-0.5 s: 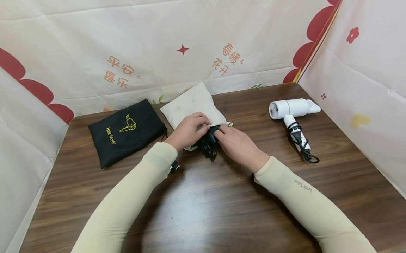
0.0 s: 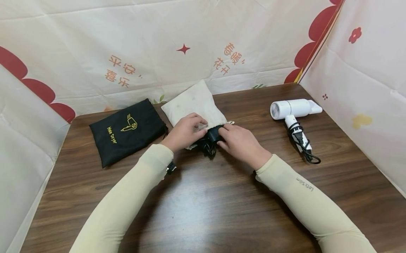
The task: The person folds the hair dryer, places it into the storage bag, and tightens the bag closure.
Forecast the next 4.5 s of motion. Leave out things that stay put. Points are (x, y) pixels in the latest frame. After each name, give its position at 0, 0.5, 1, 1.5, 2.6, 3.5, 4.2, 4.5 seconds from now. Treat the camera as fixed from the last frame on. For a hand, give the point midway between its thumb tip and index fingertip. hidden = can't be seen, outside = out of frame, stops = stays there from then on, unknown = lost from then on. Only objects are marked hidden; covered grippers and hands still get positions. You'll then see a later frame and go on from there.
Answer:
dark hair dryer with black cord: (211, 137) (210, 137) (208, 136) (208, 134) (206, 134) stops
left hand: (214, 128) (205, 138) (202, 130) (197, 122) (206, 119) stops
right hand: (227, 140) (229, 140) (228, 140) (227, 138) (215, 140) (215, 141) (216, 139) (215, 137)

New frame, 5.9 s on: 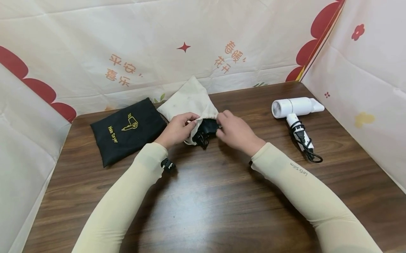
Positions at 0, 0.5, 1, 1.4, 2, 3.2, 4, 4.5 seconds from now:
dark hair dryer with black cord: (206, 130) (204, 133) (204, 133) (204, 133) (204, 133) (204, 133) (202, 138) (202, 139)
left hand: (206, 120) (206, 121) (207, 121) (206, 121) (204, 123) (205, 129) (203, 135) (204, 135)

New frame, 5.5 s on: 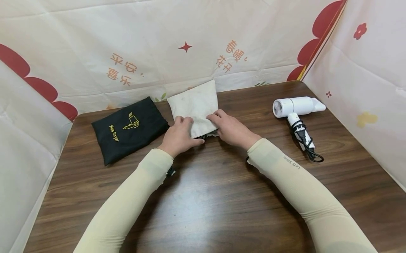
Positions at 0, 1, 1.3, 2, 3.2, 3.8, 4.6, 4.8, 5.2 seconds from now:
left hand: (205, 131) (192, 135) (193, 134) (182, 141) (181, 146) (172, 144) (172, 145) (172, 145) (173, 141)
right hand: (219, 123) (219, 125) (220, 125) (232, 131) (237, 134) (246, 131) (235, 133) (237, 133) (240, 129)

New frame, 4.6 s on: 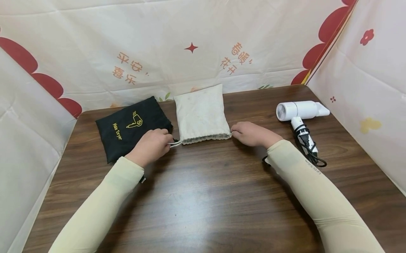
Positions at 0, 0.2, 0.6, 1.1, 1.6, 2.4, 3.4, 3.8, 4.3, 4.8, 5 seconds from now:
left hand: (175, 145) (175, 145) (176, 141) (176, 140) (177, 140) (177, 141) (169, 140) (163, 141) (151, 142) (142, 143) (140, 143)
right hand: (238, 135) (241, 135) (244, 131) (245, 134) (245, 131) (249, 129) (257, 124) (266, 124) (270, 124) (274, 122) (276, 122)

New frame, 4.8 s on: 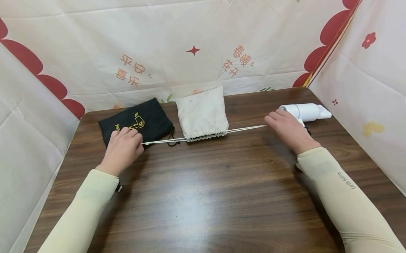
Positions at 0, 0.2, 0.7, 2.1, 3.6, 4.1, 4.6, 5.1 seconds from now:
left hand: (144, 144) (142, 144) (136, 145) (134, 145) (140, 152) (129, 160) (123, 163) (157, 152)
right hand: (275, 124) (278, 124) (282, 122) (290, 120) (290, 126) (299, 126) (315, 132) (318, 146)

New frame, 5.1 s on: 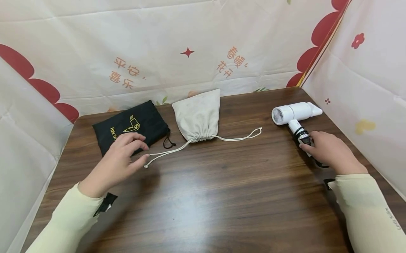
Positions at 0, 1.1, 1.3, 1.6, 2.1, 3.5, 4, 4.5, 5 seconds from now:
white hair dryer with black cord: (294, 122) (294, 122) (294, 122) (294, 122) (294, 122) (306, 121) (305, 121) (303, 120) (297, 124)
left hand: (153, 155) (215, 149) (230, 146) (257, 145) (289, 127) (303, 129) (304, 130) (302, 128) (297, 127)

